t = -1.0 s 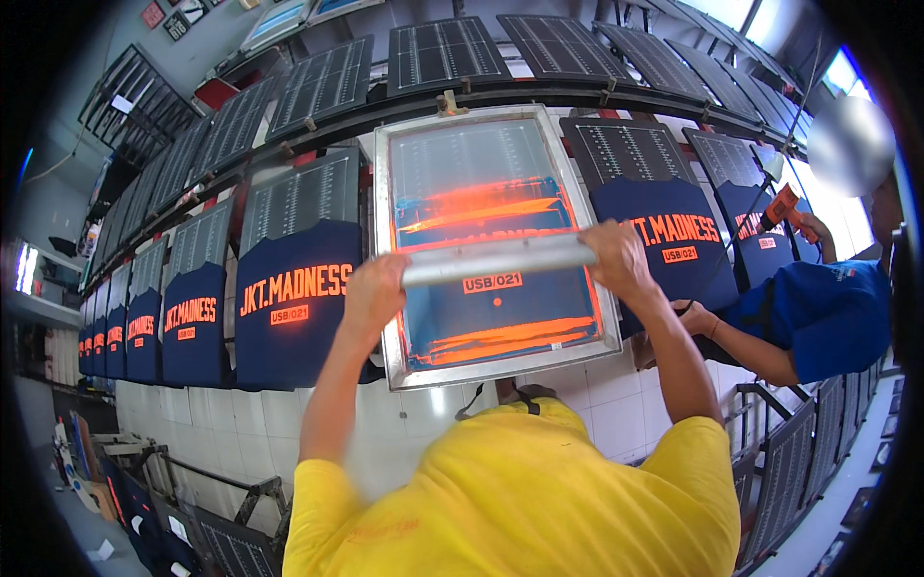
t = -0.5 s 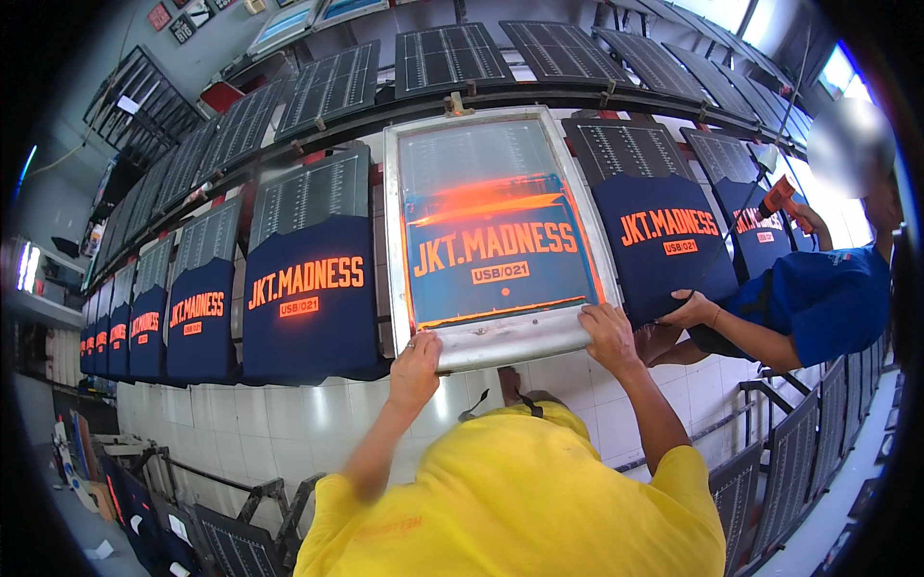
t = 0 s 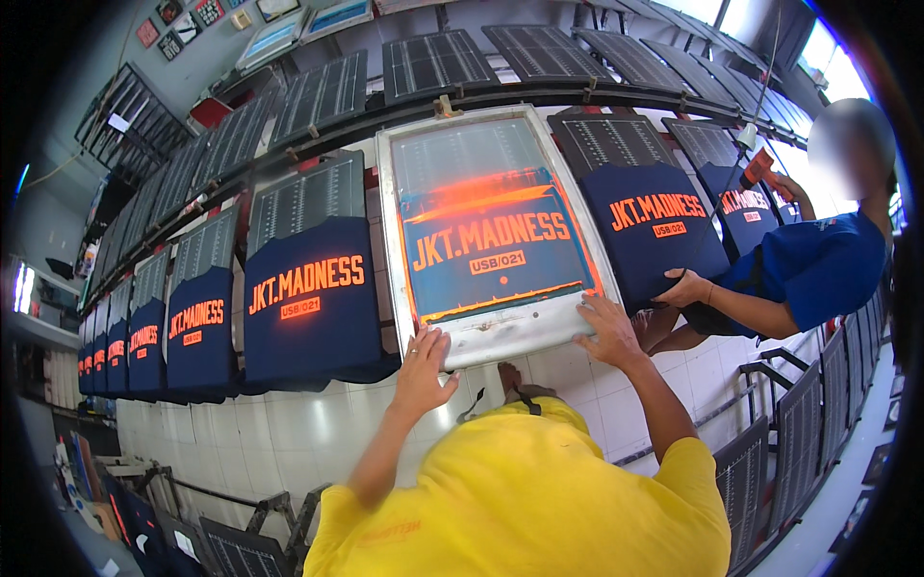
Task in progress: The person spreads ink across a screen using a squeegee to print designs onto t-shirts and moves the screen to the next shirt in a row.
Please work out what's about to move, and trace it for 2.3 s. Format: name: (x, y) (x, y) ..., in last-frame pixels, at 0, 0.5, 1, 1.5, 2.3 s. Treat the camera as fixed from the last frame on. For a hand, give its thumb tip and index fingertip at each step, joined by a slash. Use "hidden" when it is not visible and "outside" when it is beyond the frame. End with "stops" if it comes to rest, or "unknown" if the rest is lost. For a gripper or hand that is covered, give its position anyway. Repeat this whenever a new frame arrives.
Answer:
left hand: (445, 367)/(440, 337) (393, 337)/(392, 328) (397, 331)/(396, 334) (395, 329)/(399, 335) (399, 325)/(396, 325)
right hand: (581, 335)/(585, 306) (610, 274)/(611, 268) (609, 270)/(606, 271) (608, 267)/(607, 270) (616, 261)/(610, 279)

